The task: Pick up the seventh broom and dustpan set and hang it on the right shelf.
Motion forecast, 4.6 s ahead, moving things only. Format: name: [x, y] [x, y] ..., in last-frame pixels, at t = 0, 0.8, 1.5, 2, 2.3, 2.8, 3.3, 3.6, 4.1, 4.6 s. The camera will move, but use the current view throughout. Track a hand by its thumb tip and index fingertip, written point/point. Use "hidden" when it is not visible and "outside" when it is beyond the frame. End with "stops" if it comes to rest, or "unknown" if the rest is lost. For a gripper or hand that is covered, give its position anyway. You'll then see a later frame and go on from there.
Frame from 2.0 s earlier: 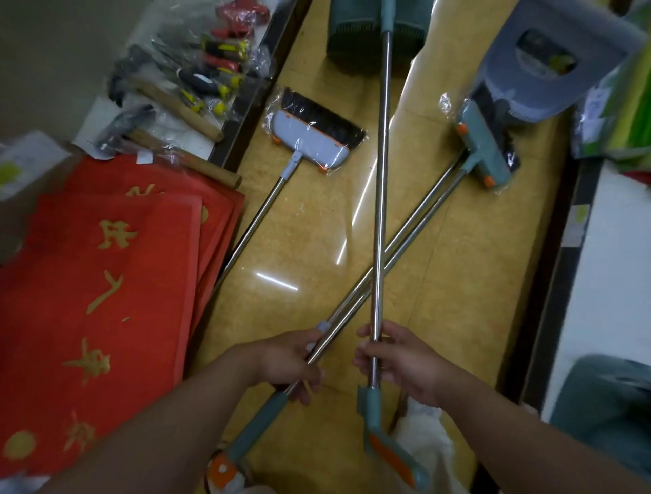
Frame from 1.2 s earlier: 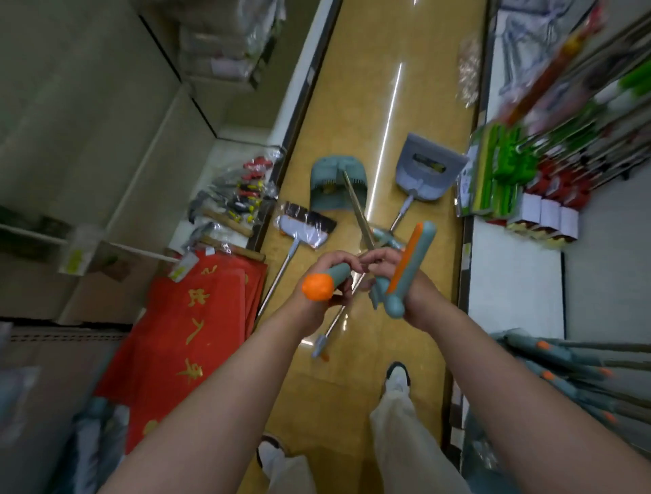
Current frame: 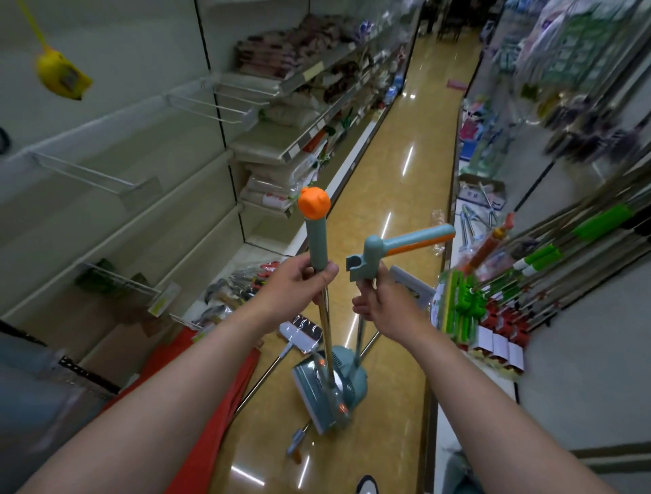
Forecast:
teal broom with orange cap: [325, 321] [325, 297] [321, 311] [322, 311] [325, 305] [337, 306] [378, 313] [403, 343] outside outside
teal long-handled dustpan: [360, 331] [356, 344] [334, 361] [334, 362] [336, 356] [344, 353] [382, 365] [391, 402] outside outside
left hand: [336, 266]/[332, 273] [353, 217]/[364, 211] [350, 170]/[363, 188] [360, 159]/[370, 177] [359, 166]/[371, 177] [369, 170]/[377, 182] [417, 195]/[432, 202] [458, 257]/[473, 264] outside unknown
right hand: [357, 276]/[357, 267] [346, 272]/[347, 273] [302, 266]/[344, 238] [312, 259]/[345, 234] [315, 262]/[348, 239] [326, 264]/[351, 246] [369, 279]/[393, 255] [387, 299]/[414, 273] outside/[520, 482] outside

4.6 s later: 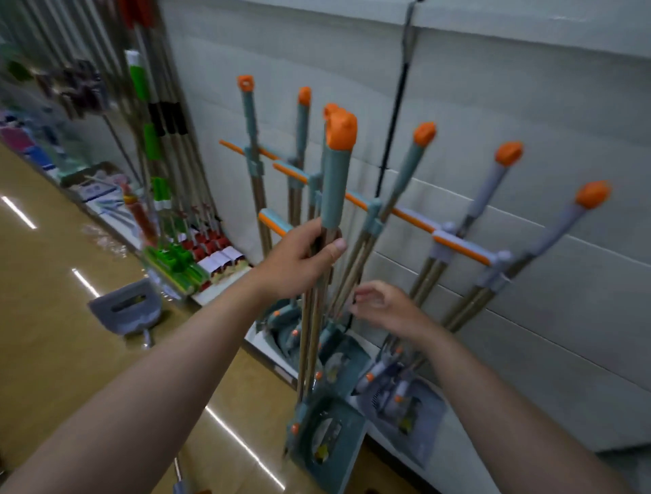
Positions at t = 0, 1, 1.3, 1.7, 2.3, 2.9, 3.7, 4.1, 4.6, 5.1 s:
teal broom with orange cap: [318, 295] [347, 296] [352, 292] [371, 286] [393, 264] [361, 265] [360, 258] [355, 261] [356, 259] [360, 278]
teal long-handled dustpan: [305, 341] [333, 339] [335, 341] [353, 333] [373, 301] [345, 291] [345, 287] [342, 286] [342, 284] [346, 296]
pair of lavender broom and dustpan sets: [448, 295] [427, 290] [428, 286] [484, 290] [508, 321] [489, 325] [427, 285] [408, 282] stops
left hand: [345, 239]/[329, 252] [410, 242]/[391, 253] [416, 241]/[403, 252] [448, 242]/[432, 248] [462, 216]/[448, 222] [427, 220]/[414, 225] [402, 219]/[400, 208] [401, 222]/[393, 202] [405, 231]/[391, 201] [395, 250]/[376, 200]
right hand: [348, 309]/[353, 297] [478, 224]/[468, 189] [485, 192]/[484, 184] [593, 174]/[588, 164] [621, 215]/[615, 202] [582, 231]/[580, 217] [484, 186]/[483, 175] [462, 184]/[464, 168] [455, 216]/[444, 213] [434, 247]/[442, 235]

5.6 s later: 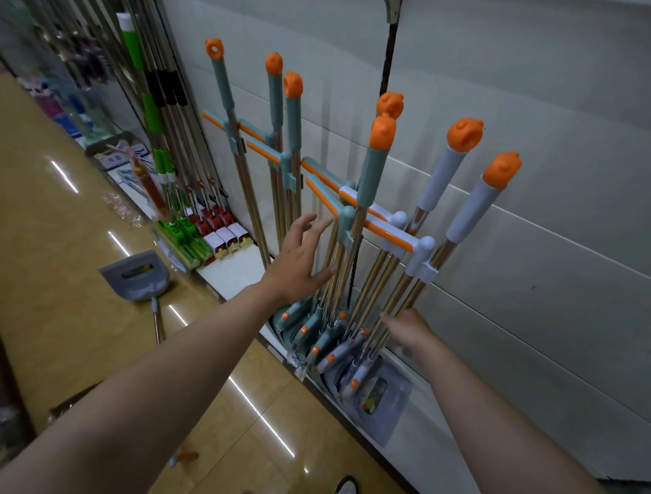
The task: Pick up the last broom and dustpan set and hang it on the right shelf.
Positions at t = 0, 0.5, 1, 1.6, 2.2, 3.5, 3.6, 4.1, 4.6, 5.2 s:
lavender broom with orange cap: hidden [53, 458] [53, 458] [53, 458] [53, 458] [90, 469] [86, 473] [108, 489] outside outside
lavender long-handled dustpan: [158, 331] [158, 331] [158, 331] [158, 331] [158, 331] [161, 362] [158, 365] [172, 385] [140, 377] [99, 349]
left hand: [333, 268]/[329, 219] [236, 310]/[230, 288] [25, 443]/[18, 425] outside/[9, 489] outside [154, 491]/[155, 490] [160, 489]/[158, 492] outside outside outside/[4, 402]
right hand: [382, 312]/[394, 318] [303, 328]/[311, 324] [121, 375]/[146, 352] [71, 421]/[89, 407] [152, 426]/[152, 422] [151, 453]/[150, 452] [147, 456]/[146, 456] [154, 466]/[155, 465] [132, 466]/[115, 475] [51, 396]/[23, 392]

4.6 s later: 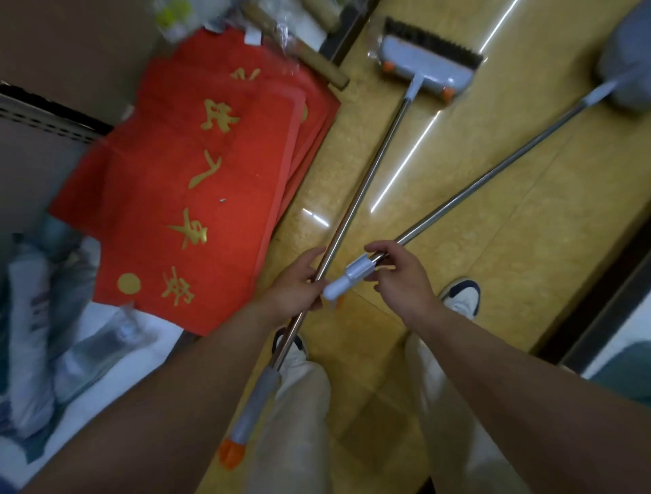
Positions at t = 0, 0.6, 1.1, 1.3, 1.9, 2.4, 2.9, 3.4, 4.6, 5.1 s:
lavender long-handled dustpan: [503, 165] outside outside outside hidden hidden hidden hidden hidden hidden
left hand: [329, 281]/[332, 248] outside unknown

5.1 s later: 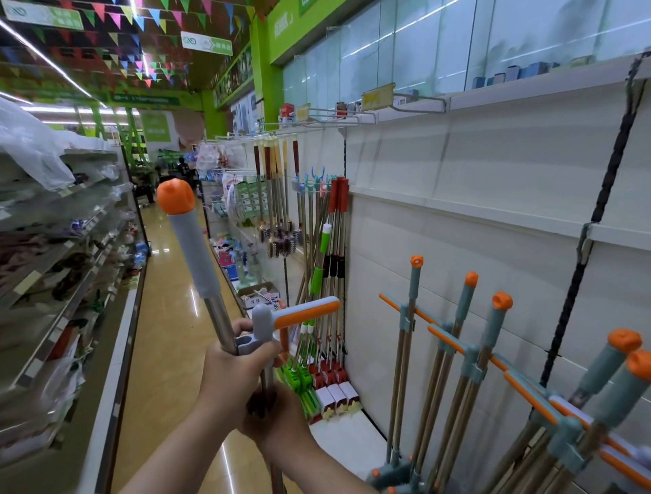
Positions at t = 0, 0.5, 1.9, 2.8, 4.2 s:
lavender broom with orange cap: [244, 382] [243, 382] [264, 377] [267, 371] outside
lavender long-handled dustpan: [271, 433] [270, 454] [288, 440] [293, 451] outside
left hand: [280, 345]/[271, 327] [271, 334]/[268, 312] [261, 379]/[270, 363] [278, 376]/[275, 362] outside
right hand: [237, 418]/[244, 413] [234, 408]/[249, 386] [269, 416]/[263, 395] [277, 429]/[278, 411] outside

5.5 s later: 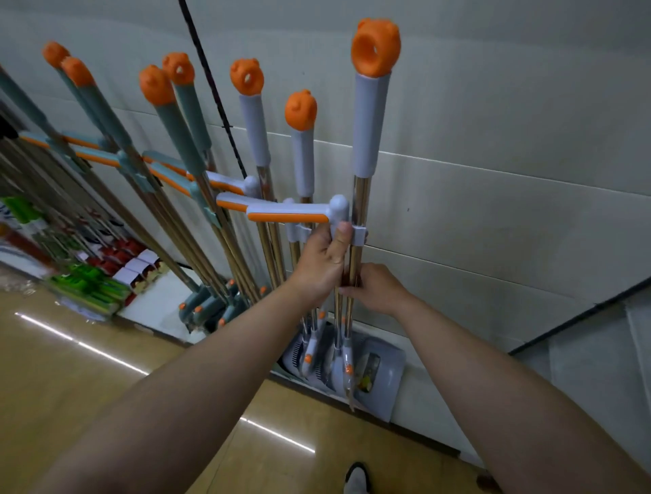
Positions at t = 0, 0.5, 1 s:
lavender long-handled dustpan: [339, 300] [327, 293] [334, 298]
left hand: [347, 214]/[357, 228] [335, 223]/[346, 234] [324, 265]/[329, 260]
right hand: [340, 291]/[342, 286] [328, 285]/[329, 283] [339, 291]/[346, 286]

